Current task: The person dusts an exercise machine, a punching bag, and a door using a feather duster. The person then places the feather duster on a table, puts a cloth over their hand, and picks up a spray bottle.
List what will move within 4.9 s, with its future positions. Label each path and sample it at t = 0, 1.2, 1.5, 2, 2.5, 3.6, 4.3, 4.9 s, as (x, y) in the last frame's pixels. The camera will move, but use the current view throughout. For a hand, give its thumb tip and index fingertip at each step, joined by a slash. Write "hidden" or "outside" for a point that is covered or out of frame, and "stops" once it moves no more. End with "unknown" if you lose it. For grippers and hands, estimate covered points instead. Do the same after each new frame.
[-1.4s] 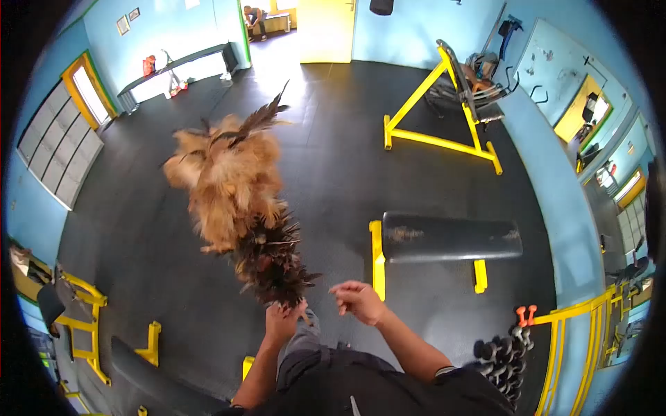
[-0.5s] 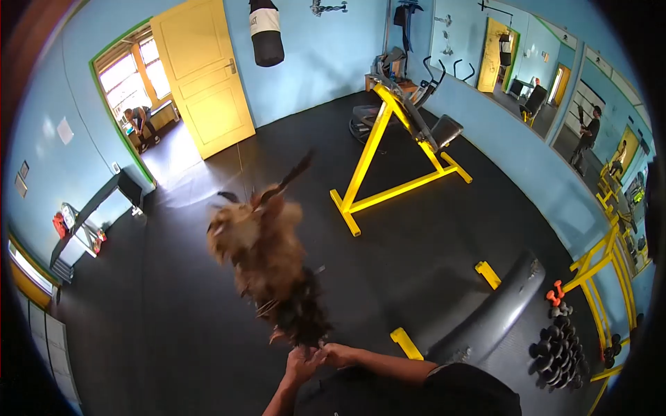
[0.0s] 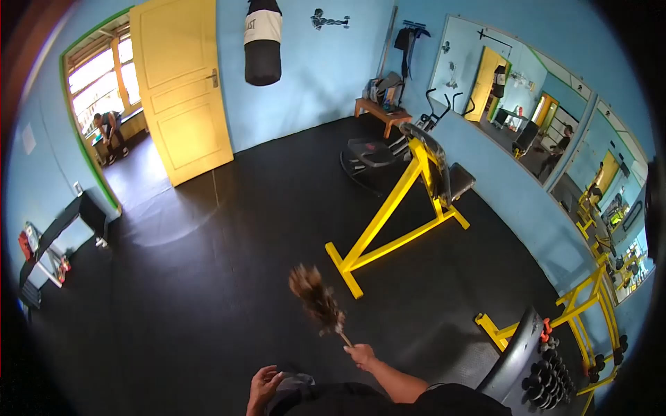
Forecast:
brown feather duster: (321, 305) (339, 105) (345, 99) (356, 91) (369, 85) (400, 106) (424, 115) (417, 125)
left hand: (281, 374)/(275, 369) (278, 154)/(277, 156) (295, 132)/(294, 134) (310, 117)/(309, 118) (319, 102)/(319, 104) (366, 93)/(365, 95) (398, 101)/(399, 102) (428, 95)/(431, 94)
right hand: (344, 346)/(349, 354) (323, 136)/(320, 138) (327, 124)/(328, 125) (350, 102)/(342, 103) (356, 94)/(354, 95) (384, 105)/(382, 106) (406, 110)/(406, 112) (404, 118)/(404, 119)

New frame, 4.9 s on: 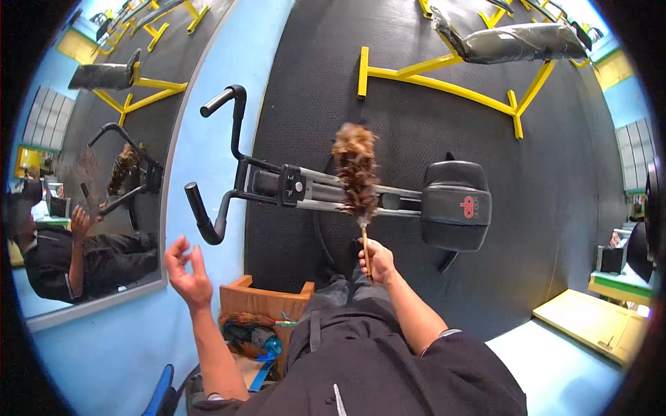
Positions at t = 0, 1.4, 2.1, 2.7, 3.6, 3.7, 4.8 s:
brown feather duster: (358, 182) (322, 189) (393, 196) (425, 216) (384, 205) (387, 201) (343, 206)
left hand: (196, 250)/(183, 239) (210, 201)/(189, 192) (228, 195)/(212, 166) (263, 204)/(256, 166) (232, 230)/(221, 205) (229, 226)/(216, 203) (227, 218)/(216, 204)
right hand: (371, 239)/(363, 241) (352, 247)/(352, 243) (401, 242)/(400, 242) (422, 252)/(423, 254) (412, 231)/(410, 235) (404, 223)/(404, 227) (387, 237)/(385, 237)

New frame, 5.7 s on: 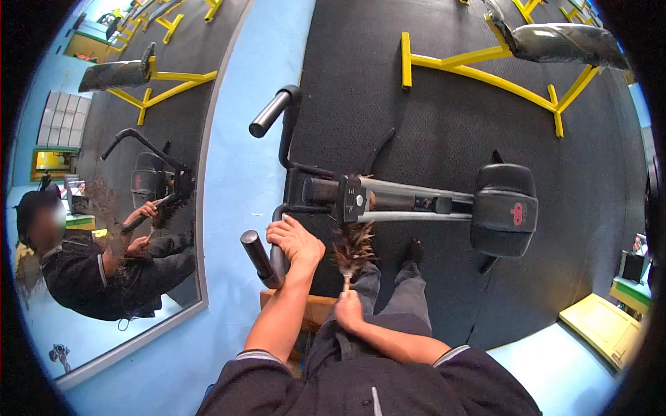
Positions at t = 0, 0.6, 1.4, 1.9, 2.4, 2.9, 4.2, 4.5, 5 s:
brown feather duster: (353, 241) (324, 206) (333, 160) (325, 171) (337, 229) (367, 234) (389, 256) (435, 279) (484, 269)
left hand: (300, 237)/(281, 216) (321, 216)/(278, 201) (271, 225)/(258, 209) (264, 226)/(258, 218) (258, 226)/(226, 213) (268, 218)/(257, 205) (267, 227)/(268, 220) (266, 235)/(249, 225) (431, 254)/(438, 223)
right hand: (339, 293)/(341, 296) (338, 286)/(343, 286) (355, 268)/(353, 271) (389, 269)/(391, 262) (423, 301)/(423, 294) (482, 319)/(478, 315) (414, 290)/(414, 285) (455, 322)/(456, 319) (478, 318)/(475, 319)

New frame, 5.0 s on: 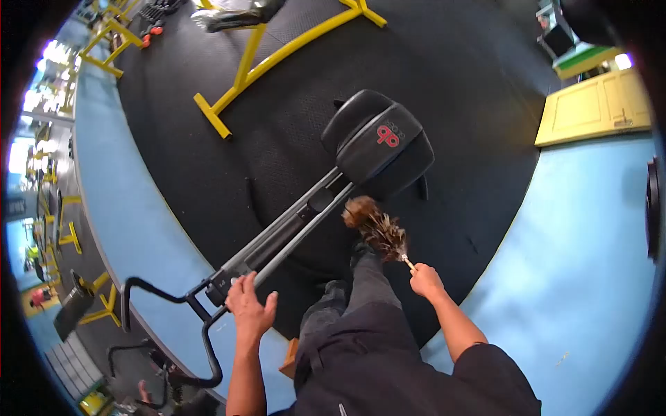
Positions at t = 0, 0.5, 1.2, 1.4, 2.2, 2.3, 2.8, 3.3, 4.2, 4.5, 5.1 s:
brown feather duster: (380, 230) (354, 210) (429, 184) (391, 197) (437, 123) (437, 129) (419, 120) (443, 165) (424, 102) (380, 89) (341, 84)
left hand: (273, 297)/(252, 275) (318, 226)/(308, 214) (322, 226)/(314, 219) (316, 221)/(309, 216) (416, 143)/(396, 116) (421, 138)/(392, 116) (414, 143)/(386, 120) (416, 144)/(387, 120) (417, 141)/(389, 118) (422, 136)/(389, 118) (408, 136)/(388, 121)
right hand: (415, 274)/(416, 275) (387, 254)/(387, 256) (428, 237)/(428, 240) (417, 252)/(416, 255) (462, 156)/(460, 159) (464, 164)/(462, 166) (449, 151)/(446, 152) (471, 196)/(471, 196) (457, 132)/(456, 132) (413, 101)/(412, 103) (380, 86)/(381, 88)

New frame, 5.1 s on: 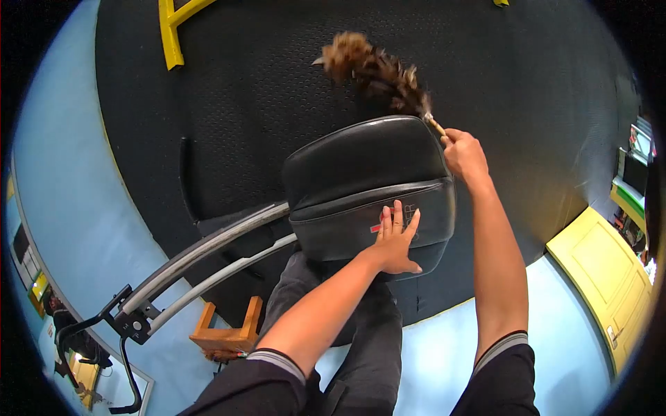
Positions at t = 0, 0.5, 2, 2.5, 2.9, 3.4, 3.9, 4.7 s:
brown feather duster: (382, 77) (398, 92) (504, 358) hidden hidden hidden hidden hidden
left hand: (414, 272)/(410, 211) (360, 260)/(351, 216) (382, 355)/(375, 336) unknown
right hand: (448, 139)/(447, 137) (483, 201)/(476, 198) (452, 388)/(446, 390) unknown

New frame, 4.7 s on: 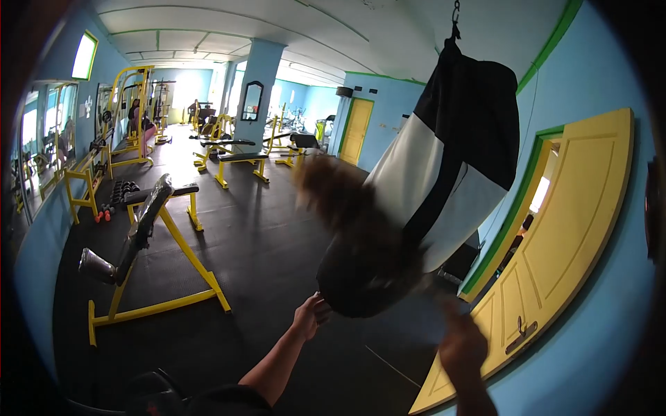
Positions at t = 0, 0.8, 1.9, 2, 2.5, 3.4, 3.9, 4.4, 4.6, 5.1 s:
brown feather duster: (364, 224) (514, 108) (429, 105) (445, 87) (426, 99) (314, 257) (351, 313) (354, 257) (365, 233) outside
black and white Everlast punching bag: (432, 187) (428, 197) (393, 187) (395, 191) (409, 194) (390, 175) (418, 189) (437, 193) (439, 188) (406, 177)
left hand: (318, 295)/(326, 293) (343, 336)/(342, 326) (322, 329)/(312, 314) (326, 333)/(315, 316) (360, 355)/(348, 332) (368, 343)/(358, 322) (355, 344)/(346, 325) (359, 347)/(344, 323) (362, 348)/(346, 320) (362, 362)/(370, 319)
right hand: (449, 335)/(449, 301) (556, 281)/(559, 253) (520, 253)/(515, 225) (523, 245)/(520, 218) (513, 255)/(511, 223) (451, 315)/(437, 286) (458, 346)/(442, 322) (471, 363)/(461, 333) (499, 354)/(492, 321) (558, 71)/(553, 58)

